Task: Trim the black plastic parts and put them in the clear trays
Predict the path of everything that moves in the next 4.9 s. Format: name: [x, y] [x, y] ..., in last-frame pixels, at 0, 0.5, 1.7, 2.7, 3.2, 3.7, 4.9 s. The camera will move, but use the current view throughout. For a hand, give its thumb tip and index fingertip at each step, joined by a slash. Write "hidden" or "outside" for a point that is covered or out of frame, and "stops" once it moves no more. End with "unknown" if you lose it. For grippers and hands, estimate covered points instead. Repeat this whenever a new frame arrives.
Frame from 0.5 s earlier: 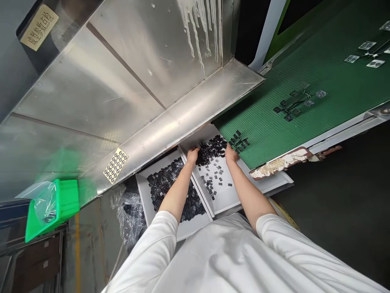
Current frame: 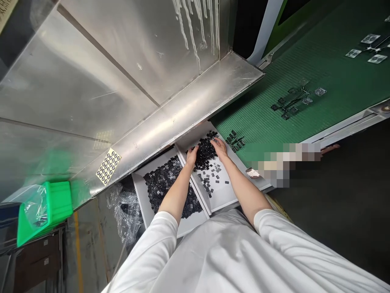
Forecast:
handful of black plastic parts: [205, 151] [208, 162] [171, 197] [178, 199] [174, 200] hidden hidden
right hand: [212, 140]/[213, 139] [213, 152]/[212, 149] [166, 207]/[166, 196] [171, 192]/[171, 183] [169, 200]/[171, 194] [172, 198]/[173, 192] [167, 178]/[169, 170]

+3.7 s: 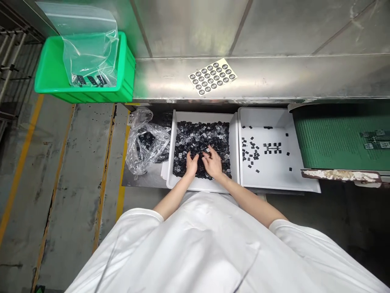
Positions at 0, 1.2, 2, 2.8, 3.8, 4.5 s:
left hand: [194, 154]/[189, 150] [197, 148]/[192, 138] [191, 145]/[190, 136] [208, 162]/[210, 156] [197, 155]/[196, 144] [206, 160]/[206, 153]
right hand: [205, 156]/[203, 151] [210, 135]/[211, 130] [210, 156]/[210, 149] [218, 146]/[218, 140] [211, 153]/[207, 145] outside

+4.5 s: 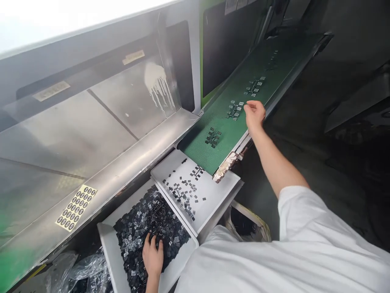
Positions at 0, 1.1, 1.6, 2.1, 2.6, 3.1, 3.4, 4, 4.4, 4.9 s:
black sprue with square parts: [197, 173] [197, 173] [197, 173] [194, 176] [178, 192] [162, 221] [154, 227] hidden hidden hidden
bunch of black sprues with parts: [235, 110] [190, 165] hidden hidden hidden hidden hidden hidden hidden hidden
left hand: [157, 240]/[156, 230] [195, 171]/[184, 161] [153, 249]/[140, 243] [161, 258]/[153, 249] [164, 259]/[158, 250] [153, 257]/[150, 251] [143, 258]/[137, 253] [155, 255]/[150, 243] [143, 253]/[137, 246] [138, 248]/[137, 246]
right hand: [242, 108]/[243, 105] [191, 163]/[188, 160] [162, 220]/[154, 219] [192, 179]/[191, 176] [174, 197]/[174, 197] [154, 223]/[154, 222] [152, 225]/[152, 223] [157, 247]/[148, 246] [165, 264]/[157, 266] [149, 231]/[147, 223]

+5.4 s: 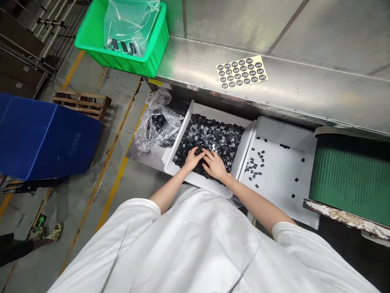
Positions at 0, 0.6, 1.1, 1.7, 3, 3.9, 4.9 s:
bundle of black plastic runners: hidden hidden [216, 145] [213, 150] [230, 156] [256, 238] [247, 222]
left hand: [203, 154]/[198, 147] [199, 149]/[200, 149] [211, 149]/[210, 140] [206, 146]/[205, 144] [212, 141]/[220, 147] [274, 237]/[267, 233] [245, 218]/[239, 212]
right hand: [208, 160]/[203, 153] [223, 149]/[221, 144] [223, 143]/[227, 133] [228, 140]/[226, 141] [259, 148]/[242, 150] [281, 252]/[266, 238] [252, 235]/[252, 233]

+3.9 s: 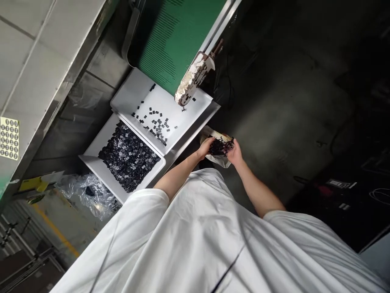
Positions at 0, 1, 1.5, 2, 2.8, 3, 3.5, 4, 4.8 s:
thin black plastic runner: [185, 107] [185, 107] [184, 108] [190, 106] [164, 116] [137, 134] [147, 151] hidden hidden
left hand: [216, 136]/[217, 138] [176, 162]/[178, 161] [124, 177]/[127, 175] [143, 166]/[140, 160] [125, 174]/[124, 176] [123, 178]/[122, 179] [139, 168]/[141, 166] [123, 170]/[124, 170] [118, 188]/[122, 189]
right hand: [233, 135]/[225, 139] [223, 148]/[224, 146] [178, 116]/[179, 103] [181, 118]/[181, 118] [156, 122]/[156, 121] [133, 139]/[132, 137] [140, 154]/[143, 154] [138, 156]/[147, 156] [141, 167]/[142, 167]

